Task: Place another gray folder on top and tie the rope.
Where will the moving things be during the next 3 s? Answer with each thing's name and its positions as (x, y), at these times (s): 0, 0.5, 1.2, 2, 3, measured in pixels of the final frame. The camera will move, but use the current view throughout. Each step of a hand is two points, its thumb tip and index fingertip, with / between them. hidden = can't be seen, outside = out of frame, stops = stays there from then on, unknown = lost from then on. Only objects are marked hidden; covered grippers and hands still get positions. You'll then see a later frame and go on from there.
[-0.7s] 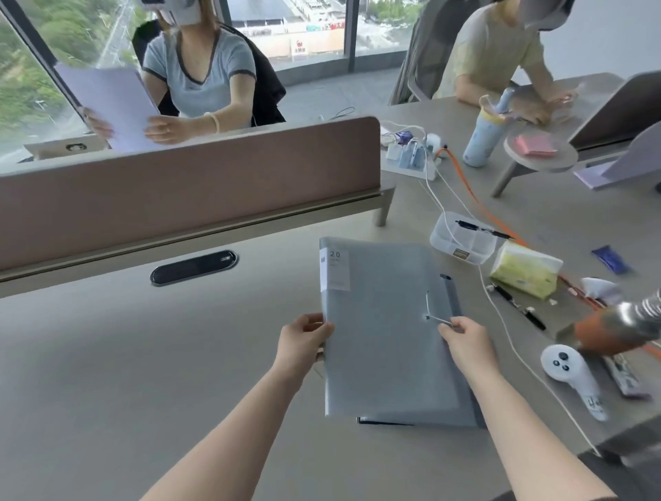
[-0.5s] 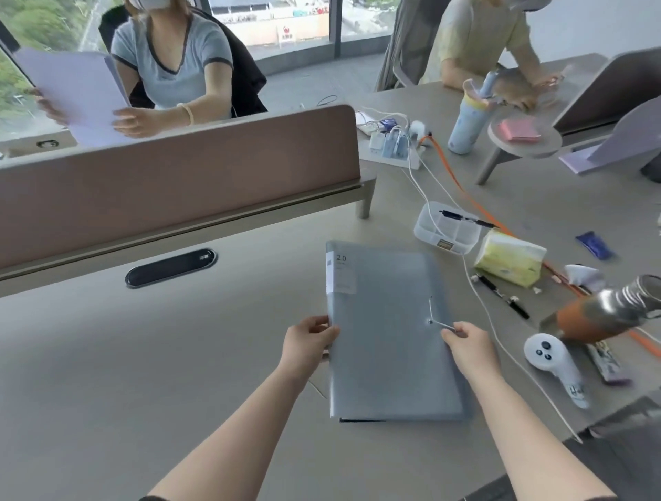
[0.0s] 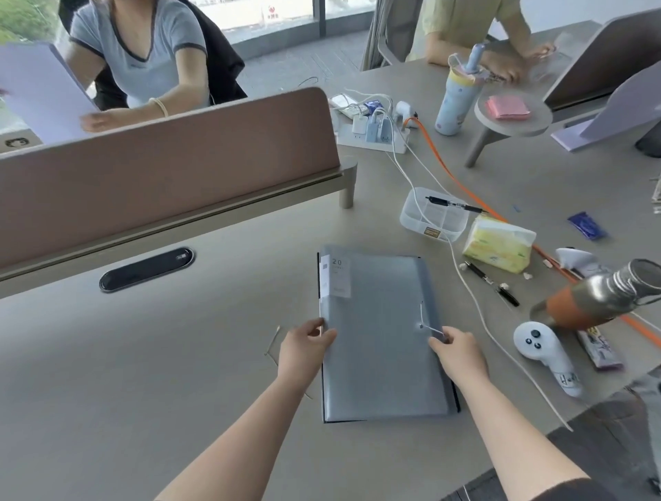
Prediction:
translucent gray folder with string clasp: (382, 336) (382, 334) (314, 338) (195, 377) (188, 383)
black folder: (385, 339) (385, 337) (317, 341) (196, 380) (190, 386)
left hand: (335, 332)/(330, 324) (341, 331)/(327, 322) (262, 346)/(256, 335) (128, 404)/(131, 388) (113, 411)/(115, 400)
right hand: (431, 340)/(435, 346) (435, 336)/(441, 335) (368, 338)/(371, 331) (255, 362)/(266, 362) (274, 374)/(277, 367)

